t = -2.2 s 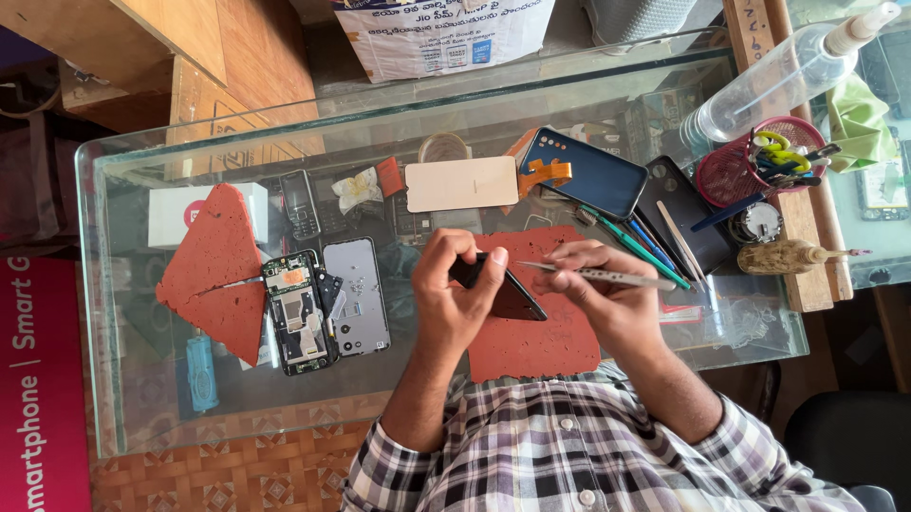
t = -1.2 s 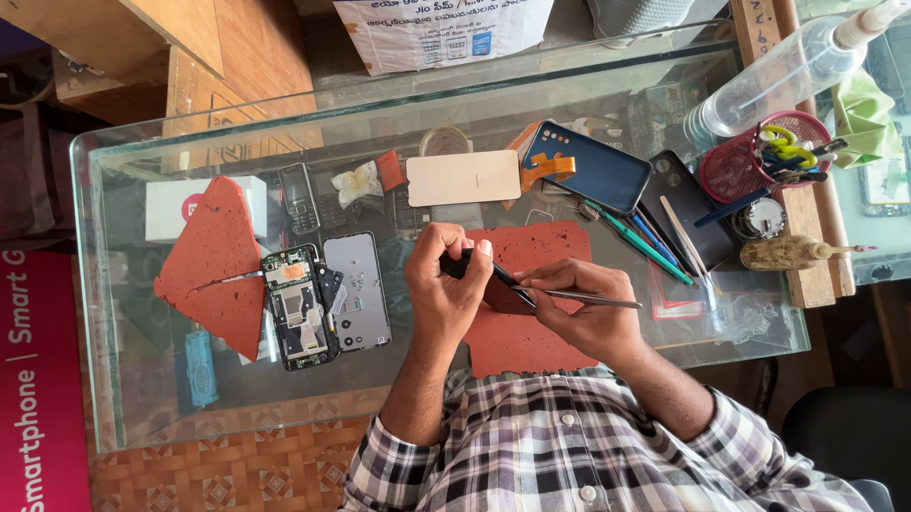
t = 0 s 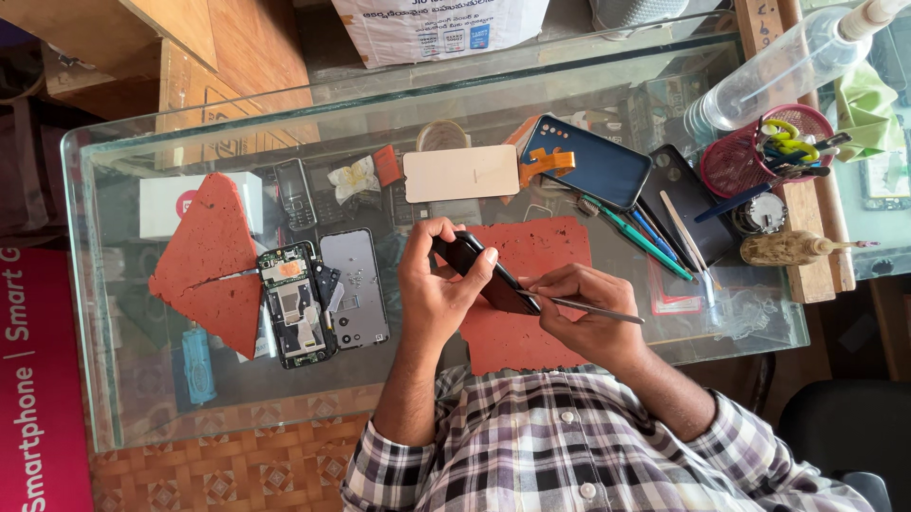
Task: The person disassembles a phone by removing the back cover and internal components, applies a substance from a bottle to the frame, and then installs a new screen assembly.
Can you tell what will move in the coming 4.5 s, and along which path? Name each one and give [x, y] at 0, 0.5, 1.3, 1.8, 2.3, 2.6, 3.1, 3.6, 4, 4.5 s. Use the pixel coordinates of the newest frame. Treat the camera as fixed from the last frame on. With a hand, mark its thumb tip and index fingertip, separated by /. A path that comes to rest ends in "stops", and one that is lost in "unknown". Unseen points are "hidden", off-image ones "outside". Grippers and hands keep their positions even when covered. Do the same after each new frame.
black phone body: [490, 274] [485, 277] [485, 274] [486, 275] [486, 273] [488, 269] [489, 269] [491, 268] [500, 279] [516, 297]
black back cover with orange cable: hidden hidden hidden hidden [438, 258] [439, 260] [444, 277] [462, 298] [485, 323] [524, 354]
perforated steel tweezers: [584, 307] [589, 318] [597, 324] [598, 318] [602, 313] [602, 313] [611, 312] [612, 300] [589, 288] [563, 289]
left hand: [493, 251]/[461, 238] [481, 251]/[444, 248] [478, 249]/[441, 248] [475, 249]/[444, 251] [467, 251]/[444, 248] [470, 253]/[448, 245] [477, 259]/[456, 242] [490, 285]/[467, 242] [510, 317]/[479, 254] [567, 359]/[517, 285]
right hand: [539, 297]/[547, 297] [542, 308]/[552, 308] [553, 316]/[565, 316] [556, 315]/[563, 313] [561, 312]/[561, 311] [562, 312]/[564, 310] [570, 310]/[575, 310] [582, 296]/[576, 281] [564, 289]/[554, 273] [534, 290]/[544, 274]

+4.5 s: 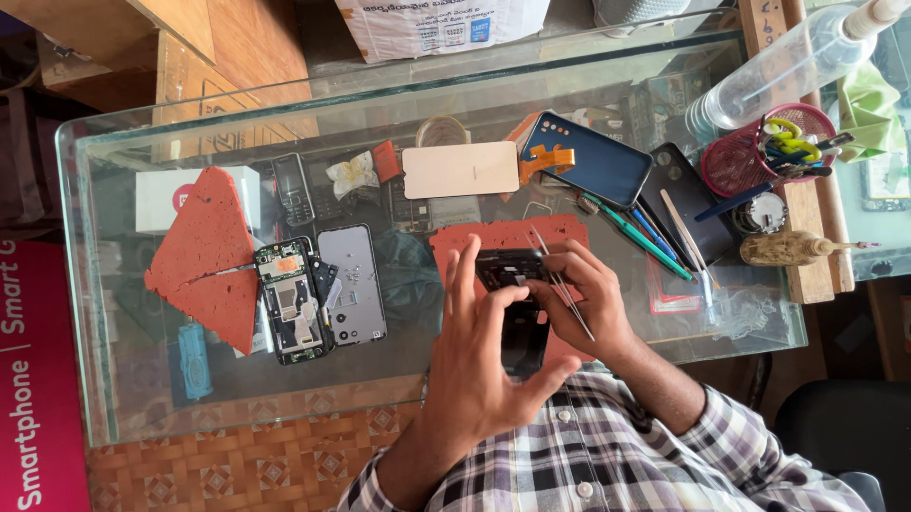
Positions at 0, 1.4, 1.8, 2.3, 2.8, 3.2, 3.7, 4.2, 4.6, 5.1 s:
black phone body: [515, 292] [579, 250] [582, 248] [584, 249] [584, 249] [575, 249] [568, 250] [547, 251] [547, 252] [551, 238]
black back cover with orange cable: [522, 348] [513, 325] [501, 321] [490, 327] [481, 328] [476, 306] [465, 291] [467, 258] [499, 250] [507, 240]
perforated steel tweezers: [562, 284] [634, 298] [639, 296] [642, 296] [641, 294] [636, 287] [633, 283] [606, 269] [596, 269] [579, 310]
left hand: [566, 354]/[516, 280] [551, 331]/[489, 273] [544, 331]/[485, 272] [542, 334]/[486, 273] [535, 340]/[486, 273] [525, 343]/[485, 264] [505, 339]/[480, 261] [502, 320]/[472, 246] [513, 308]/[480, 239] [518, 300]/[481, 237]
right hand: [533, 286]/[544, 270] [588, 264]/[604, 252] [593, 262]/[607, 248] [596, 258]/[608, 245] [596, 259]/[607, 244] [590, 255]/[600, 240] [587, 253]/[594, 241] [567, 251]/[574, 233] [558, 263]/[577, 226] [563, 299]/[564, 284]

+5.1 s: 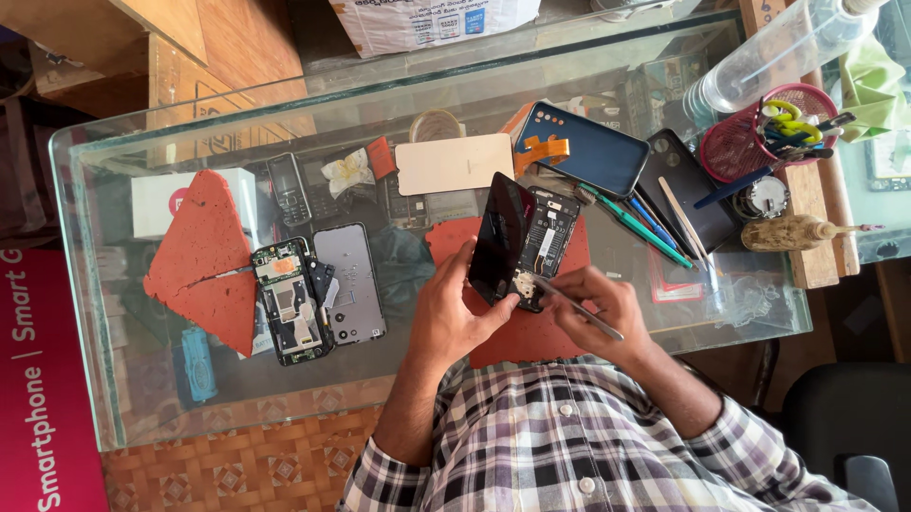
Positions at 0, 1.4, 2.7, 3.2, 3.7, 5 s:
black back cover with orange cable: [501, 238] [498, 236] [502, 235] [499, 266] [508, 284] [553, 247]
perforated steel tweezers: [576, 306] [559, 322] [556, 330] [601, 235] [577, 260] [584, 251]
pink screen assembly with orange flex cable: [455, 164] [455, 164] [455, 164] [455, 164] [455, 164] [393, 227]
left hand: [514, 298]/[475, 236] [514, 296]/[492, 253] [508, 293]/[488, 246] [454, 279]/[470, 274] [467, 261]/[465, 248] [353, 216]/[351, 194]
right hand: [560, 295]/[560, 280] [539, 311]/[538, 298] [541, 314]/[544, 305] [564, 261]/[575, 220] [544, 273]/[552, 242] [541, 289]/[573, 234]

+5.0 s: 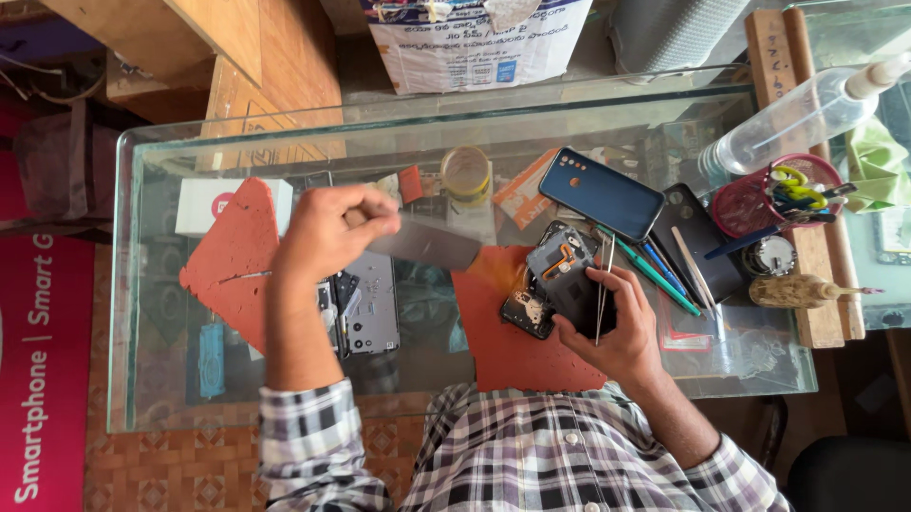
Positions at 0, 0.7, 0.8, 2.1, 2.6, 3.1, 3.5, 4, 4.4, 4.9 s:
black phone body: [535, 299] [535, 299] [535, 299] [535, 299] [535, 299] [535, 299] [560, 265] [552, 312] [576, 337] [586, 363]
black back cover with orange cable: [574, 280] [570, 281] [571, 281] [576, 279] [642, 269] [667, 273] [656, 267] [619, 239] [531, 224] [512, 228]
perforated steel tweezers: [604, 287] [600, 287] [601, 288] [605, 286] [668, 282] [694, 286] [677, 307] [642, 246] [559, 221] [527, 220]
pink screen assembly with orange flex cable: [427, 243] [419, 310] [424, 311] [397, 293] [377, 293] [366, 294] [368, 305] stops
blue phone case: [601, 193] [601, 193] [601, 193] [601, 193] [601, 193] [601, 193] [601, 193] [628, 161] stops
opened phone with green circuit board: [329, 310] [329, 310] [329, 310] [302, 305] [281, 308] [269, 308] stops
lavender-grey phone back cover: [372, 303] [372, 303] [372, 303] [349, 295] [328, 297] [315, 299] stops
triangular red foam mat: [233, 260] [233, 260] [233, 260] [237, 259] [223, 256] [213, 252] stops
left hand: [389, 230]/[389, 209] [420, 280]/[445, 250] [430, 280]/[452, 248] [419, 298]/[410, 266] [398, 298]/[388, 265] [392, 299]/[377, 266] [566, 319]/[509, 251] [506, 339]/[518, 294] [540, 354]/[533, 306] [535, 335]/[518, 303]
right hand: [558, 319]/[595, 270] [554, 319]/[589, 268] [555, 317]/[589, 268] [560, 314]/[596, 266] [616, 301]/[659, 263] [638, 301]/[687, 268] [640, 303]/[665, 265] [605, 269]/[633, 229] [548, 264]/[545, 213] [527, 259]/[516, 215]

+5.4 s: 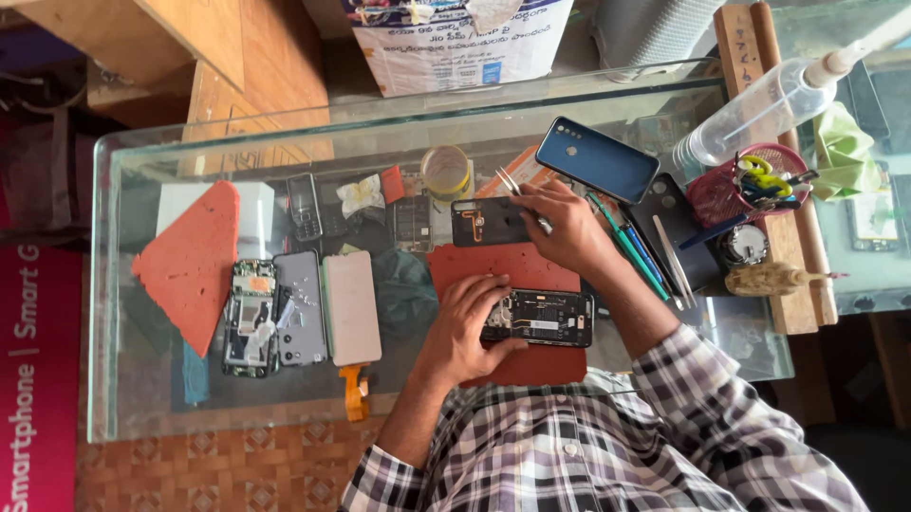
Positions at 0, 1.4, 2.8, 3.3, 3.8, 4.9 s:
black phone body: [538, 317] [537, 291] [531, 285] [531, 285] [535, 284] [543, 286]
black back cover with orange cable: [501, 220] [506, 212] [506, 212] [506, 212] [506, 212] [523, 192]
perforated steel tweezers: [525, 201] [605, 266] stops
blue screwdriver: [645, 257] [646, 254] [528, 324] [519, 312] [529, 307] [538, 305]
left hand: [525, 347]/[506, 289] [525, 347]/[495, 263] [507, 331]/[487, 269] [508, 327]/[486, 268] [511, 327]/[488, 265] [502, 243]/[516, 217]
right hand: [525, 215]/[514, 195] [632, 252]/[649, 250] [534, 332]/[537, 320] [513, 337]/[523, 327] [529, 319]/[545, 296] [529, 320]/[538, 303]

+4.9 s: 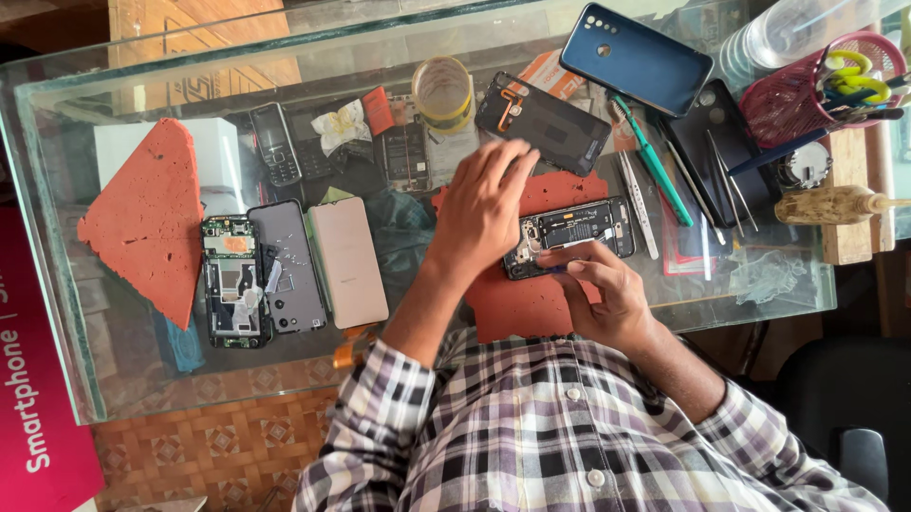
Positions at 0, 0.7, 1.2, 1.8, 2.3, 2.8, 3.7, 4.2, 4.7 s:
black back cover with orange cable: [542, 124] [531, 134] [516, 149] stops
blue screwdriver: [572, 265] [578, 265] [581, 255] [584, 243] [573, 232] [551, 254] [549, 244] [554, 254] [561, 242]
left hand: [518, 188]/[534, 155] [539, 166]/[531, 142] [519, 265]/[520, 254] [534, 273]/[528, 246] [519, 263]/[511, 222] [519, 269]/[511, 228] [521, 268]/[508, 224] [522, 268]/[509, 226] [536, 276]/[531, 262]
right hand: [553, 275]/[570, 260] [546, 287]/[566, 264] [573, 274]/[566, 260] [578, 258]/[615, 226] [562, 245]/[600, 221] [544, 258]/[562, 242] [531, 258]/[561, 231] [549, 265]/[553, 251] [536, 251]/[557, 212]

